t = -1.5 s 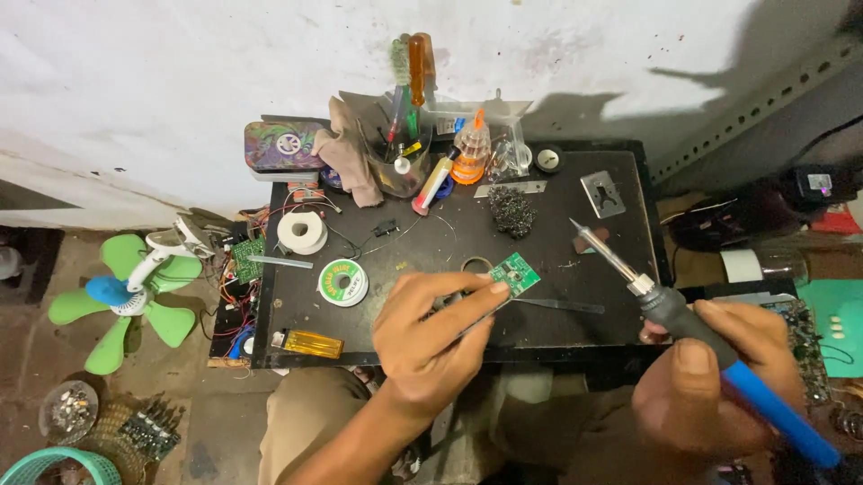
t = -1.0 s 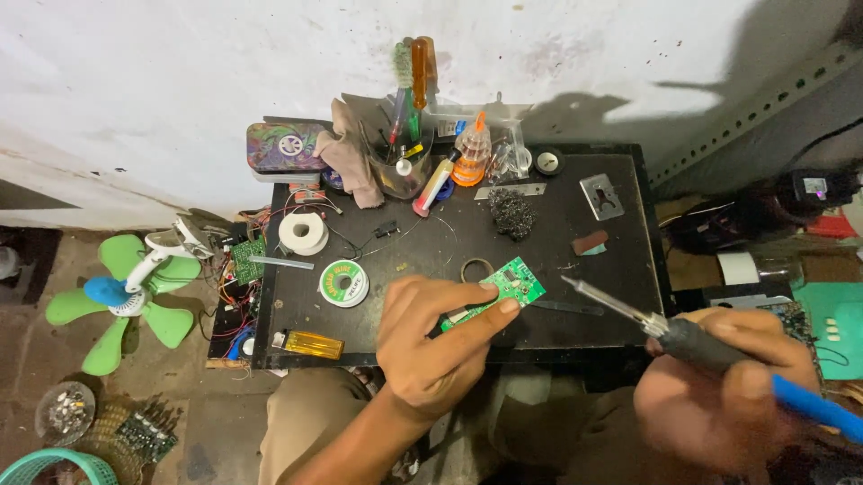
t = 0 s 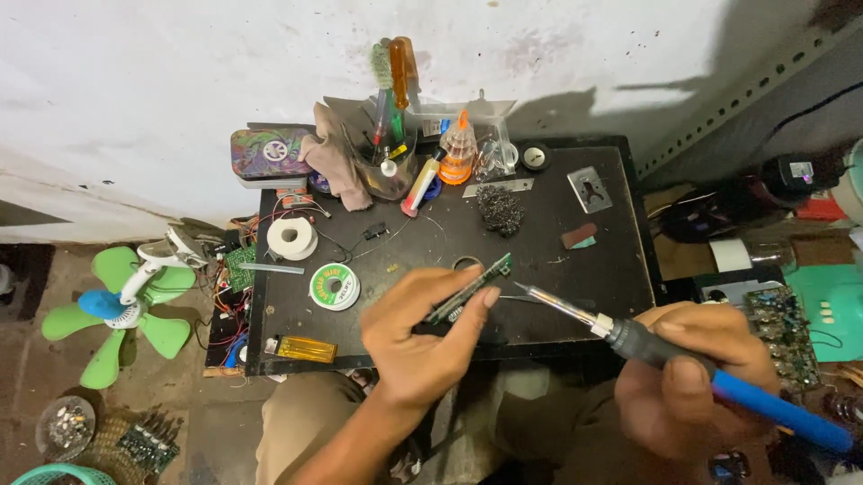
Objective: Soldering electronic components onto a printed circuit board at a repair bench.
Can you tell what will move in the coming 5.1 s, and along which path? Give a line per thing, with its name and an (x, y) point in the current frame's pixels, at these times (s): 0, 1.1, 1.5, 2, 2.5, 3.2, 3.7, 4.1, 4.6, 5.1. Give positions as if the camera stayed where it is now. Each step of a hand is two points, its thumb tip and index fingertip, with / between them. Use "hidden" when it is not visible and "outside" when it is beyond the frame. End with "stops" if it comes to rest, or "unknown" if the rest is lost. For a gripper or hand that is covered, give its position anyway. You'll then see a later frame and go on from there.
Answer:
blue-handled soldering iron: (674, 361) (649, 348) (641, 348) (637, 345) stops
right hand: (684, 359)/(675, 333) (648, 351)/(647, 325) (633, 347)/(633, 319) (628, 342)/(631, 321) (624, 340)/(610, 327) (618, 333)/(627, 318) (614, 333)/(626, 319) (616, 331)/(625, 318) stops

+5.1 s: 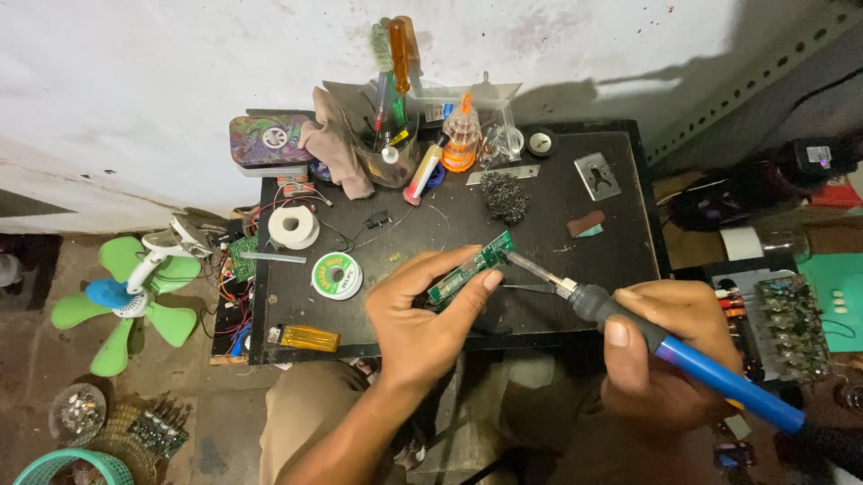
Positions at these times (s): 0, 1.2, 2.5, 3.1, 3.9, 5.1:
small green circuit board: (472, 268) (474, 263) (475, 265) (457, 275) (441, 279) (469, 302)
blue-handled soldering iron: (642, 333) (631, 359) (626, 357) (632, 314) (617, 286) (668, 261)
left hand: (494, 272)/(480, 254) (493, 270)/(481, 251) (494, 271)/(482, 251) (464, 282)/(464, 277) (447, 284)/(443, 286) (465, 330)/(489, 327)
right hand: (620, 321)/(630, 304) (599, 353)/(646, 381) (597, 350)/(640, 380) (630, 328)/(623, 290) (632, 300)/(617, 262) (696, 277)/(672, 243)

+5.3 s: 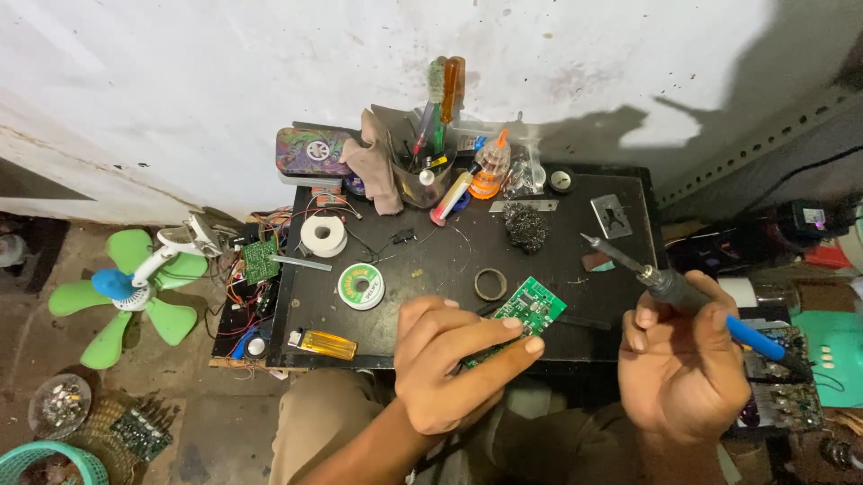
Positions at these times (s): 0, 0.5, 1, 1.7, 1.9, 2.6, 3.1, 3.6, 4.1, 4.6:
small green circuit board: (518, 319) (514, 311) (510, 304) (502, 290) (504, 292) (510, 292) (479, 285) (480, 279) stops
blue-handled soldering iron: (689, 298) (687, 298) (688, 300) (693, 339) (704, 350) (715, 345) (688, 294) (626, 279) (593, 265) (583, 269)
left hand: (513, 343)/(536, 345) (502, 334)/(532, 337) (506, 310)/(520, 323) (482, 307)/(514, 308) (478, 318)/(520, 313) (500, 303)/(524, 309) (480, 301)/(486, 289) (476, 300)/(484, 296) (486, 290)/(482, 259) (487, 289)/(500, 263)
right hand: (714, 314)/(692, 283) (713, 312)/(691, 282) (713, 313)/(690, 285) (701, 350)/(680, 321) (736, 356)/(694, 325) (755, 362)/(717, 331) (695, 282)/(679, 284) (620, 263)/(606, 272) (586, 246)/(576, 257) (579, 251)/(573, 263)

